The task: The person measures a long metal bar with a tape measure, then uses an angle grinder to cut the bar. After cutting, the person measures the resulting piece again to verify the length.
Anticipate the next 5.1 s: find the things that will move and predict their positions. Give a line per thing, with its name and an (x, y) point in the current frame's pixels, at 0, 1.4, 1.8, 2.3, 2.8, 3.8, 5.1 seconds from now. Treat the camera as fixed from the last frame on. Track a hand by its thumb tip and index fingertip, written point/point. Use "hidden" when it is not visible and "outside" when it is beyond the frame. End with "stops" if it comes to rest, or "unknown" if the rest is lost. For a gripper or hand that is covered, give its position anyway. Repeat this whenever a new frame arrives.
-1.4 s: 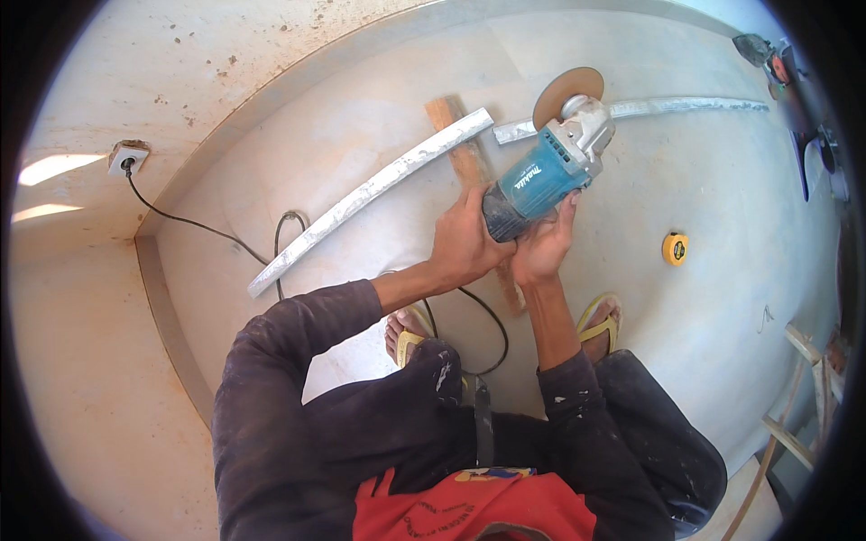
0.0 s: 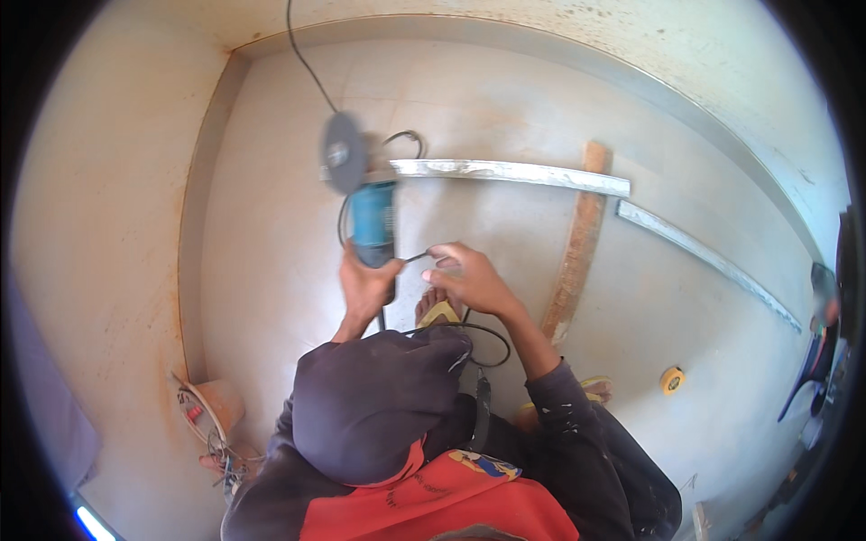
teal angle grinder: (369, 206) (319, 250) (305, 239) (296, 229) stops
yellow tape measure: (673, 380) (673, 380) (673, 380) (665, 381) (570, 259) (385, 175) (408, 186)
black power cord with plug: (417, 256) (424, 124) stops
left hand: (399, 261)/(372, 239) (348, 273)/(318, 280) (340, 255)/(323, 268) (429, 198)/(421, 164) (588, 293)/(591, 249) (394, 174)/(391, 174) (411, 181)/(411, 181)
right hand: (429, 275)/(435, 253) (702, 384)/(703, 373) (718, 423)/(725, 410) (649, 383)/(670, 381) (581, 263)/(589, 235) (630, 209)/(628, 208) (511, 181)/(503, 136)

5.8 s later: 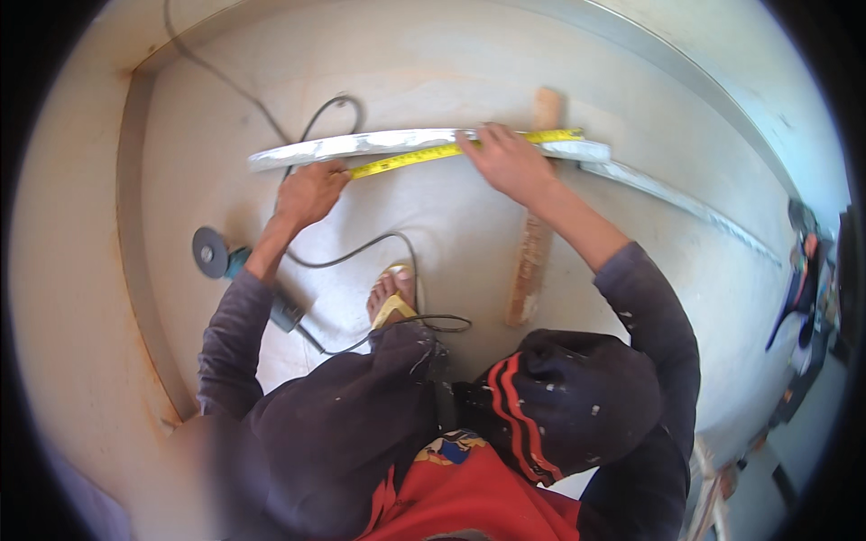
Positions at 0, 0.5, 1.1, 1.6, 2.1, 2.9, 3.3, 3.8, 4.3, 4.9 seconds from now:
yellow tape measure: (338, 177) (390, 169) (424, 155) (415, 147) (410, 145) (275, 157) (255, 156) (255, 148) (256, 136) (273, 146)
long silver metal bar: (426, 138) (472, 136) (496, 139) (488, 137) (478, 137) (466, 136) (456, 133) (454, 131) (445, 129) (472, 139)
left hand: (346, 177)/(344, 174) (397, 170)/(393, 167) (425, 158)/(416, 156) (415, 152)/(411, 150) (415, 148)/(405, 147) (281, 158)/(277, 156) (268, 153)/(265, 150) (269, 144)/(268, 141) (269, 135)/(277, 122) (281, 156)/(277, 136)
right hand: (485, 152)/(461, 129) (529, 159)/(507, 135) (564, 179)/(552, 150) (547, 168)/(542, 143) (557, 168)/(544, 140) (567, 168)/(555, 143) (571, 170)/(559, 144) (570, 170)/(559, 149) (568, 170)/(558, 150) (573, 178)/(564, 157)

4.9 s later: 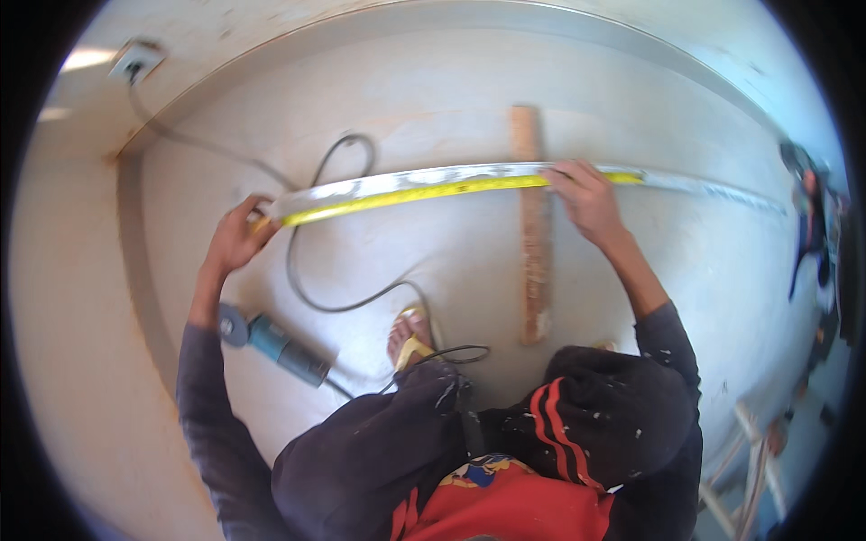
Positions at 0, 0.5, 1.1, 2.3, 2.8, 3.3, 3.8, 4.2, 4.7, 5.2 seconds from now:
yellow tape measure: (264, 223) (447, 233) (540, 286) (620, 259) stops
long silver metal bar: (453, 173) (470, 178) (470, 178) (470, 178) (470, 178) (470, 178) (470, 178) (470, 178) (492, 173) (723, 231)
black power cord with plug: (291, 250) (291, 250) (291, 250) (291, 250) (257, 156) (184, 135) (211, 171) (253, 200) stops
left hand: (277, 225)/(269, 206) (471, 232)/(453, 200) (536, 290)/(533, 271) (78, 193)/(88, 185) (142, 58)/(85, 88) (147, 62)/(88, 87) (137, 67)/(85, 88) (212, 131)/(182, 105) (415, 205)/(432, 164) (649, 255)/(678, 209)
right hand: (560, 190)/(546, 172) (499, 257)/(484, 217) (535, 305)/(535, 258) (422, 27)/(433, 73) (155, 56)/(158, 75) (142, 61)/(148, 77) (193, 103)/(194, 124) (290, 164)/(302, 158) (706, 336)/(707, 313) (680, 366)/(690, 335)

